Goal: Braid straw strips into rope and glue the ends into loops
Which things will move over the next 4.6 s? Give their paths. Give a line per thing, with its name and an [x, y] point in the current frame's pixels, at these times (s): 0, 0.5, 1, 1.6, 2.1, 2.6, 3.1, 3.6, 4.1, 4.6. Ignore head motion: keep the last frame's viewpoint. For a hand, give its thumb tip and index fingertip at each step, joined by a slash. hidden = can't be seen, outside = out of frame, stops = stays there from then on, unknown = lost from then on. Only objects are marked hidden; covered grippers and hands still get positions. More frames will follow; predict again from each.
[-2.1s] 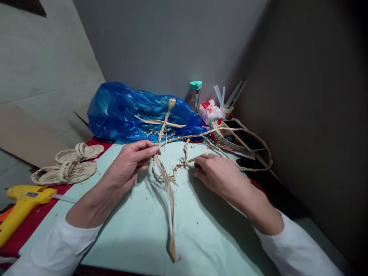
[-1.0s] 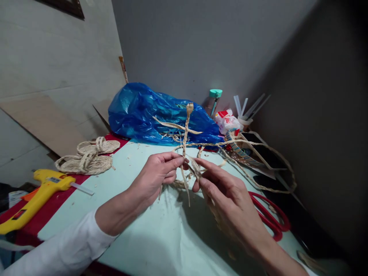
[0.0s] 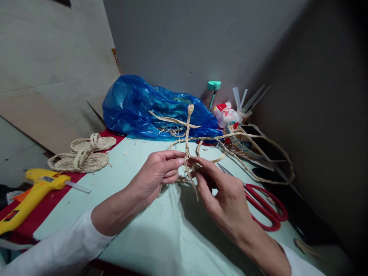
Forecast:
braided straw rope: [187, 157] [187, 160] [186, 163] [187, 163] [186, 162] [192, 162] [192, 163] [196, 159] [202, 156] [204, 157]
left hand: [188, 161]/[188, 159] [190, 162]/[187, 161] [192, 167]/[189, 162] [189, 164]/[188, 164] [189, 165]/[187, 164] [193, 168]/[193, 169] [196, 166]/[192, 168] [191, 163]/[190, 165] [191, 169]/[193, 174] [195, 179]/[201, 178]
right hand: [200, 176]/[191, 161] [192, 177]/[190, 168] [196, 171]/[193, 172] [190, 177]/[188, 187] [191, 189]/[182, 189] [186, 173]/[182, 174] [188, 176]/[188, 182] [191, 168]/[198, 183] [199, 162]/[193, 171] [200, 162]/[195, 169]

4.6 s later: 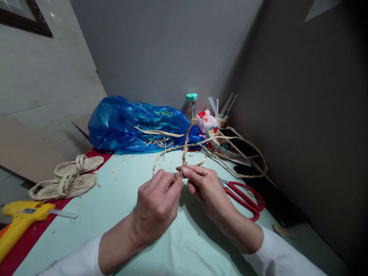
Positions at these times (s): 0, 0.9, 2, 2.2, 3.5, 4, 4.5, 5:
braided straw rope: [184, 163] [181, 165] [181, 158] [181, 157] [183, 151] [181, 151] [177, 151] [179, 155]
left hand: [178, 185]/[184, 183] [181, 174]/[181, 182] unknown
right hand: [181, 169]/[178, 175] [180, 179]/[178, 172] [190, 157]/[188, 155] [193, 156]/[192, 155] [183, 145]/[181, 146] [180, 147]/[180, 148] [175, 153]/[179, 155] [176, 157]/[178, 155]

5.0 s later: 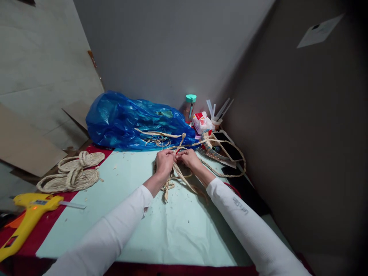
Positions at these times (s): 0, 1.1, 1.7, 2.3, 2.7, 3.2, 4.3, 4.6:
braided straw rope: [176, 155] [173, 152] [177, 153] [180, 158] [180, 156] [183, 156] [184, 162] [184, 163]
right hand: [173, 156]/[175, 154] [175, 154]/[175, 153] [181, 155]/[179, 155] [182, 164]/[180, 160] [179, 165]/[178, 164] [185, 163]/[181, 162] [188, 166]/[187, 171] [190, 166]/[188, 170]

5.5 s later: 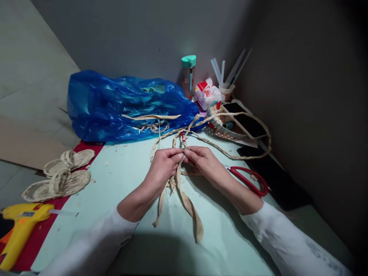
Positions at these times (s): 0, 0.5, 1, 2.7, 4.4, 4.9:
braided straw rope: [183, 149] [184, 148] [184, 148] [171, 142] [178, 153] [176, 151]
left hand: [186, 156]/[190, 156] [188, 168]/[192, 173] [189, 154]/[188, 157] unknown
right hand: [183, 151]/[187, 163] [184, 153]/[182, 158] [184, 156]/[187, 164] [224, 152]/[221, 156] [163, 120]/[158, 115] [164, 118]/[167, 126]

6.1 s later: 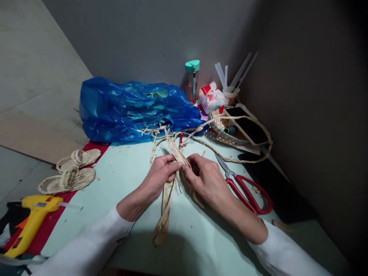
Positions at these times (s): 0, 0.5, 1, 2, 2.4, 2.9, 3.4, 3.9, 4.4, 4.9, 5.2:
flat straw strip: [179, 157] [181, 158] [181, 160] [183, 172] [184, 172] [181, 173] [190, 163] [183, 161] [184, 164] stops
long straw strip: hidden hidden hidden outside [306, 126] [269, 161] stops
left hand: [185, 163]/[185, 164] [187, 163]/[185, 164] [185, 164]/[183, 164] [181, 167]/[178, 169] [185, 165]/[181, 166] [180, 168]/[176, 168] [182, 159]/[183, 163] [182, 161]/[186, 155] [181, 156]/[181, 161] stops
right hand: [185, 165]/[188, 171] [187, 163]/[189, 169] [186, 164]/[189, 171] [350, 116]/[359, 130] [220, 143]/[218, 136] [170, 155]/[167, 156] [188, 156]/[187, 164] [185, 163]/[189, 172] [188, 168]/[192, 174] [186, 170]/[189, 177] [187, 167]/[187, 164]

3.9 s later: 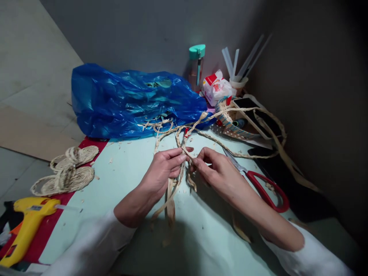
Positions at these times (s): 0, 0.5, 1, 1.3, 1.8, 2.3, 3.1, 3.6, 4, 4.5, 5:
braided straw rope: [185, 152] [186, 152] [184, 154] [183, 153] [187, 155] [182, 153] [182, 154] [185, 154] [188, 157] [186, 154] [188, 159]
flat straw strip: [190, 157] [191, 161] [190, 163] [190, 161] [190, 163] [192, 182] [198, 221] [188, 224] [190, 234] [153, 227] [157, 229]
left hand: [191, 158]/[194, 152] [190, 153]/[189, 157] [189, 156]/[186, 159] [188, 155]/[187, 158] [190, 158]/[187, 167] [188, 159]/[187, 161] [185, 160]/[183, 153] [184, 164]/[187, 173] [185, 148]/[187, 163] [194, 161]/[189, 162] [190, 164]/[187, 170]
right hand: [194, 160]/[198, 170] [197, 165]/[202, 172] [195, 168]/[199, 175] [196, 164]/[195, 161] [200, 170]/[197, 171] [184, 166]/[186, 171] [180, 157]/[187, 168] [186, 159]/[187, 171] [189, 157]/[195, 164] [187, 163]/[188, 171] [192, 165]/[195, 169]

